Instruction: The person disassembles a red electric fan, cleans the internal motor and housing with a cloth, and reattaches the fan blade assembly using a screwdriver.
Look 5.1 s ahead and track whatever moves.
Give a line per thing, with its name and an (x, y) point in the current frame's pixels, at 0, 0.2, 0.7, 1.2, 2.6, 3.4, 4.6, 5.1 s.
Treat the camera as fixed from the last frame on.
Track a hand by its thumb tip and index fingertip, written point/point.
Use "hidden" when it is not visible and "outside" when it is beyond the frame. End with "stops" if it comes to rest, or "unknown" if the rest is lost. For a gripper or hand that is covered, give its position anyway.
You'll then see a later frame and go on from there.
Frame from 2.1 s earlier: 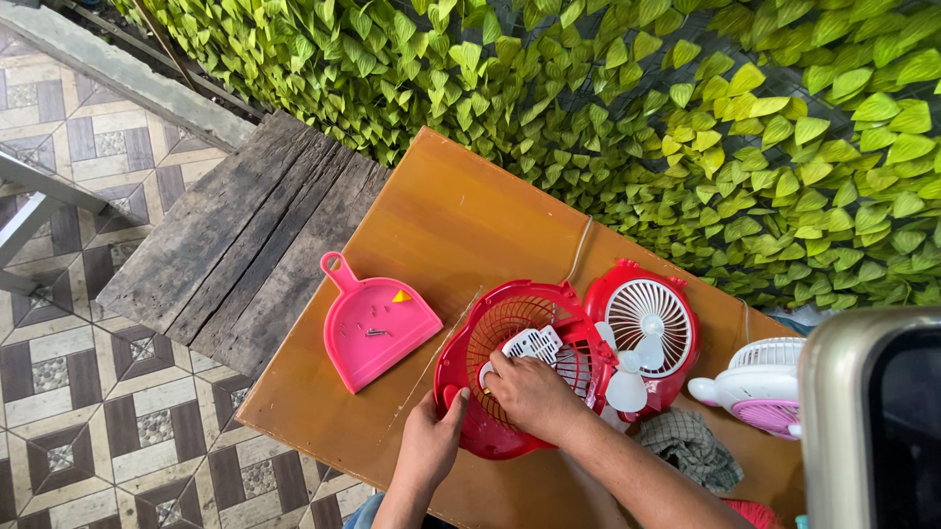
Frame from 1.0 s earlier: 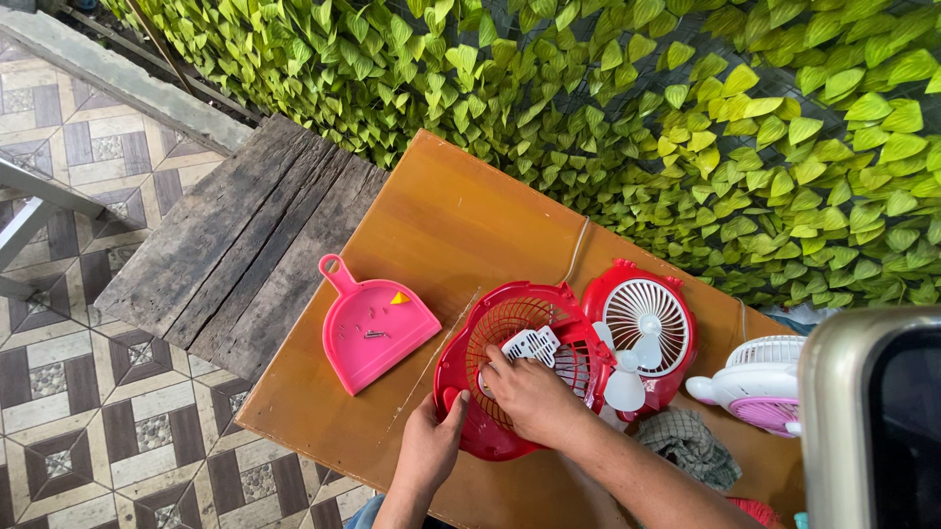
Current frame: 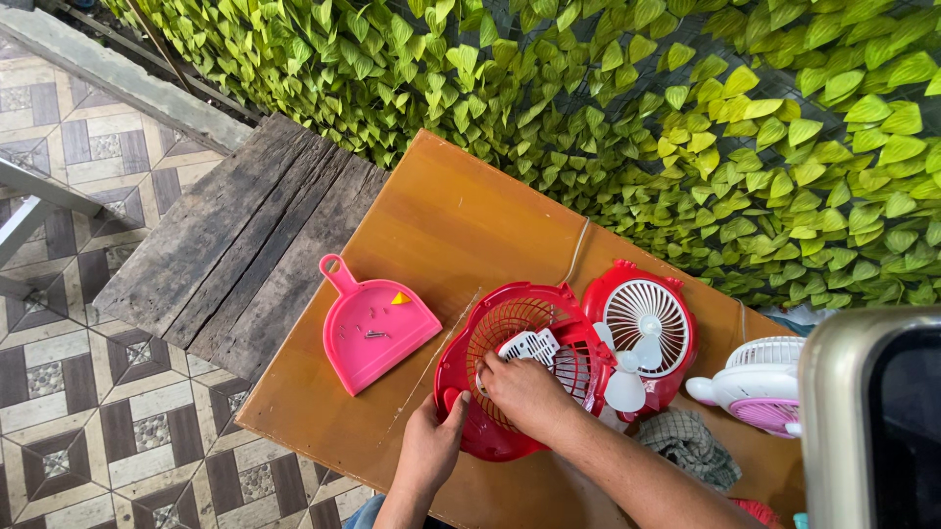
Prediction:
yellow and black screwdriver: hidden hidden (537, 350) (540, 365) (525, 381) hidden hidden hidden
right hand: (505, 394)/(488, 367) (506, 395)/(486, 365) (527, 355)/(533, 350) (527, 370)/(525, 363) (511, 386)/(522, 376) (500, 377)/(528, 387) (504, 391)/(511, 385) (509, 390)/(516, 383)

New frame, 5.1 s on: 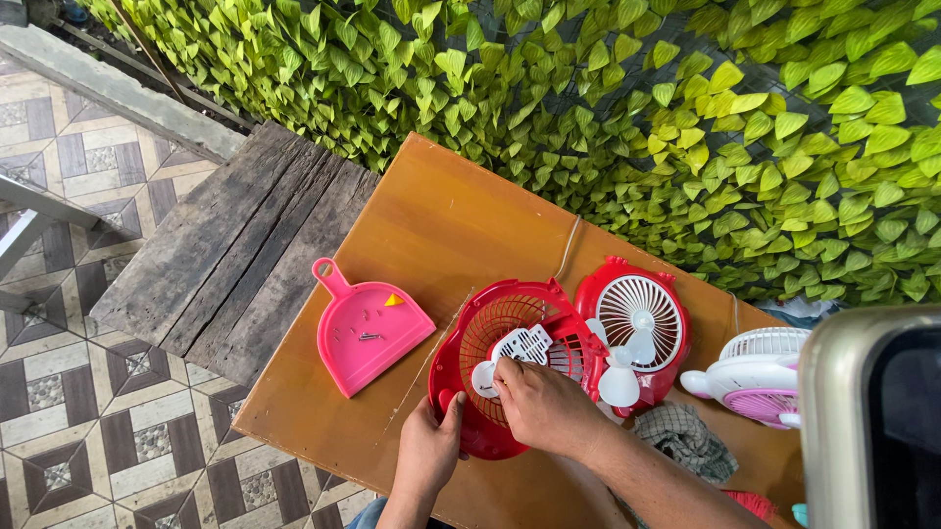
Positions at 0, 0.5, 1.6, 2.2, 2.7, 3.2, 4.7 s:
right hand: (501, 389)/(507, 382) (503, 386)/(511, 380) (497, 401)/(523, 399) (488, 391)/(492, 376) (494, 401)/(493, 349) (496, 398)/(484, 369) (487, 396)/(486, 376)

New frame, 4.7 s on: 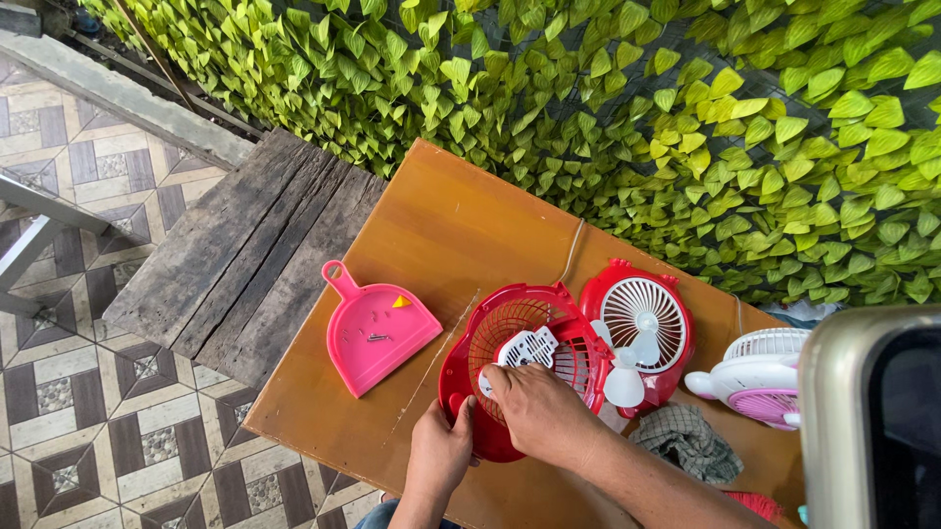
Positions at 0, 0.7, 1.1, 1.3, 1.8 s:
right hand: (495, 394)/(495, 374) (502, 385)/(519, 386) (502, 398)/(518, 395) (502, 393)/(512, 387) (510, 392)/(517, 381)

